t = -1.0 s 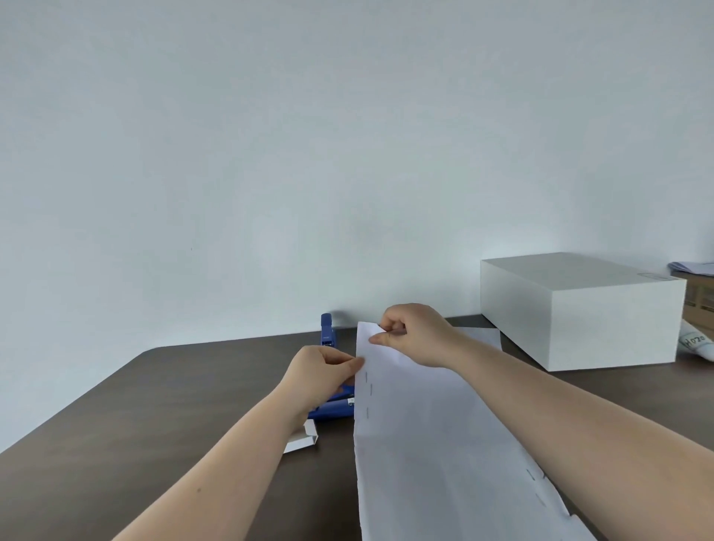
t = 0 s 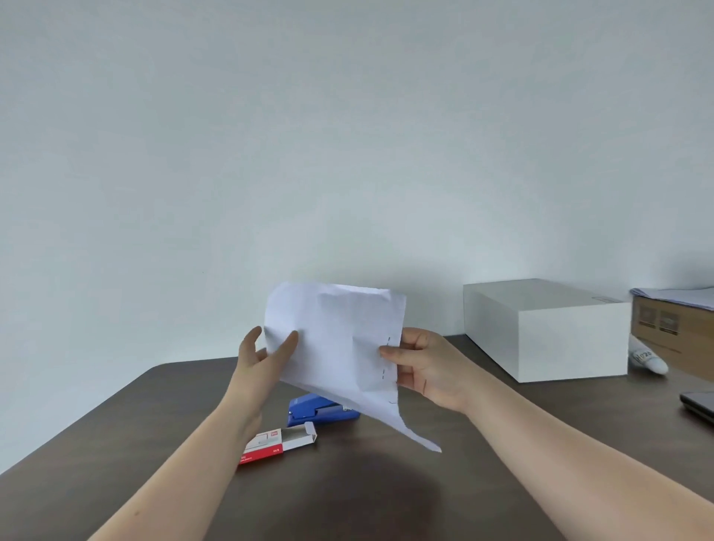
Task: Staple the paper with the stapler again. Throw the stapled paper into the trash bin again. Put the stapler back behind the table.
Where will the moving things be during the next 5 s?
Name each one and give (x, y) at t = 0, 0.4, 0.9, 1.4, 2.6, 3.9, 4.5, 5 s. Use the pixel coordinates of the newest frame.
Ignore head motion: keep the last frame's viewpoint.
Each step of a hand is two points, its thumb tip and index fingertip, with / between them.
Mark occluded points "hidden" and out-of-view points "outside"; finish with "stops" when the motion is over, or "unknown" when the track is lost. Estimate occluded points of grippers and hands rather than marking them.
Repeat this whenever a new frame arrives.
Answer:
stapled white paper: (340, 351) (348, 387) (413, 470) outside outside hidden hidden hidden
blue stapler: (321, 409) (321, 409) (321, 409) (321, 409) (321, 409) (321, 409) (340, 393) (350, 347)
left hand: (297, 334)/(267, 324) (295, 347)/(258, 324) (316, 355)/(313, 355) outside outside (398, 396)/(393, 404) (344, 388)/(330, 388) (357, 354)/(352, 337)
right hand: (378, 355)/(366, 342) (407, 339)/(425, 305) (458, 382)/(458, 380) outside outside (422, 393)/(426, 398) (369, 381)/(375, 385) (376, 361)/(379, 364)

